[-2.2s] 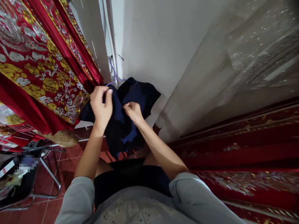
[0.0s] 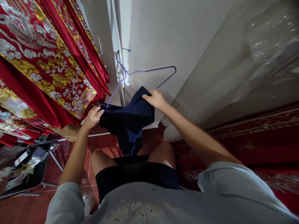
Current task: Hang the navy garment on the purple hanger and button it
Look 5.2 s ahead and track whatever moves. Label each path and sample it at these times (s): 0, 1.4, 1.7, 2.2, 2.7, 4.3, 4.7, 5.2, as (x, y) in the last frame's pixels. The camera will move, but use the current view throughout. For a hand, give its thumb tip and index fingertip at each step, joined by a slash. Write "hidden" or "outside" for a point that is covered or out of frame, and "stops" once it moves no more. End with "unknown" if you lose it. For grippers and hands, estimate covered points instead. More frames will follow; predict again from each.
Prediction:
navy garment: (127, 121) (133, 111) (132, 106) (116, 144) (124, 115) (117, 113) (134, 110) (131, 110)
purple wire hanger: (135, 84) (125, 83) (111, 81) (116, 100) (134, 86) (129, 84) stops
left hand: (104, 111)/(104, 113) (100, 90)/(100, 91) (105, 83)/(101, 91) (126, 94)/(137, 101) (99, 108)/(108, 112) unknown
right hand: (142, 97)/(149, 100) (172, 75)/(156, 81) (171, 67)/(143, 82) (125, 117)/(131, 94) (146, 98)/(153, 80) (129, 126)/(132, 129) (140, 141)/(137, 139) (144, 131)/(146, 125)

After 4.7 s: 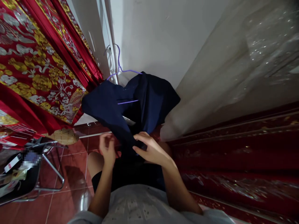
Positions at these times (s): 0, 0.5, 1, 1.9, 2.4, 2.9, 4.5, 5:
navy garment: (128, 112) (125, 113) (124, 112) (120, 113) (125, 115) (119, 109) (126, 120) (133, 107)
purple wire hanger: (122, 86) (122, 86) (122, 86) (122, 86) (122, 86) (122, 86) (132, 84) (123, 80)
left hand: (113, 138)/(110, 135) (133, 140)/(129, 145) (133, 141)/(130, 145) (130, 140)/(129, 142) (127, 91)/(126, 94) (83, 107)/(93, 111) (103, 98)/(103, 96) (92, 90)/(95, 90)
right hand: (135, 146)/(132, 144) (139, 135)/(141, 129) (134, 137)/(134, 139) (127, 84)/(128, 85) (123, 91)/(126, 96) (123, 113)/(125, 116) (141, 94)/(146, 98) (162, 73)/(161, 78)

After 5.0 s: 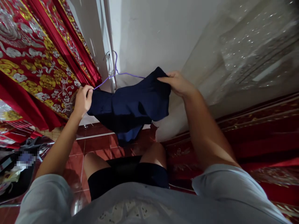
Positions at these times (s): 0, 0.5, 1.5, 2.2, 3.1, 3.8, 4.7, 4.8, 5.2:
navy garment: (130, 107) (132, 110) (104, 139) (123, 117) (115, 109) (118, 109) (113, 109) (114, 110) (119, 109)
purple wire hanger: (121, 82) (120, 85) (97, 121) (113, 90) (109, 90) stops
left hand: (92, 91)/(95, 91) (99, 93)/(99, 91) (92, 120)/(94, 125) (117, 121)/(117, 117) (116, 128)/(114, 132) (126, 133)/(126, 133) (75, 90)/(77, 91) unknown

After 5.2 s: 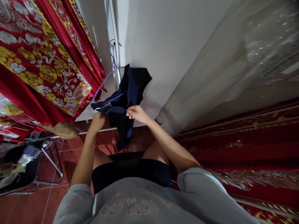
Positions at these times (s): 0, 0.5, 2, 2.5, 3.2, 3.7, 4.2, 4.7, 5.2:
navy garment: (123, 105) (123, 132) (117, 116) (132, 103) (133, 102) (124, 133) (122, 109) (120, 109) (123, 108)
purple wire hanger: (114, 82) (114, 82) (119, 83) (121, 76) (115, 70) (109, 102) (137, 77) (123, 80) (123, 80)
left hand: (105, 116)/(107, 117) (114, 108)/(115, 108) (99, 88)/(100, 88) (95, 80)/(96, 81) (100, 80)/(101, 77) (122, 96)/(125, 98) (88, 103)/(100, 102) (114, 122)/(110, 119) (112, 127)/(105, 123)
right hand: (128, 111)/(127, 116) (120, 128)/(116, 121) (139, 88)/(138, 80) (154, 73)/(148, 83) (171, 59)/(152, 70) (125, 116)/(124, 98) (145, 89)/(155, 74) (133, 103)/(140, 91) (128, 124)/(131, 131)

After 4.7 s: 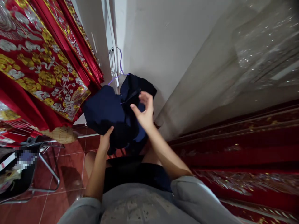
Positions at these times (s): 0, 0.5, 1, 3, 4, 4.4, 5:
navy garment: (119, 113) (122, 113) (127, 109) (120, 106) (128, 124) (126, 122) (122, 118)
purple wire hanger: (120, 84) (120, 84) (120, 84) (120, 84) (120, 84) (120, 84) (130, 86)
left hand: (113, 127)/(109, 123) (111, 132)/(103, 127) (126, 133)/(128, 133) (90, 108)/(94, 115) (118, 132)/(117, 133) (97, 118)/(95, 122) (92, 104)/(90, 110)
right hand: (131, 108)/(138, 96) (127, 128)/(130, 135) (126, 128)/(128, 133) (125, 115)/(124, 122) (127, 96)/(124, 90) (136, 100)/(139, 102) (141, 99)/(144, 101)

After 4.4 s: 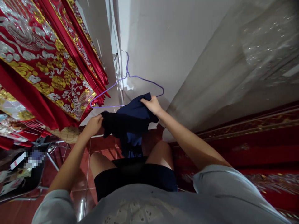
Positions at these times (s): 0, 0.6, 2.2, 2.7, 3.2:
navy garment: (130, 122) (126, 118) (140, 113) (133, 113) (133, 110)
purple wire hanger: (127, 91) (132, 87) (126, 85) (125, 84) (121, 77)
left hand: (103, 118)/(100, 122) (98, 105)/(96, 110) (104, 91)/(105, 93) (100, 96)/(102, 97) (108, 84)/(113, 84)

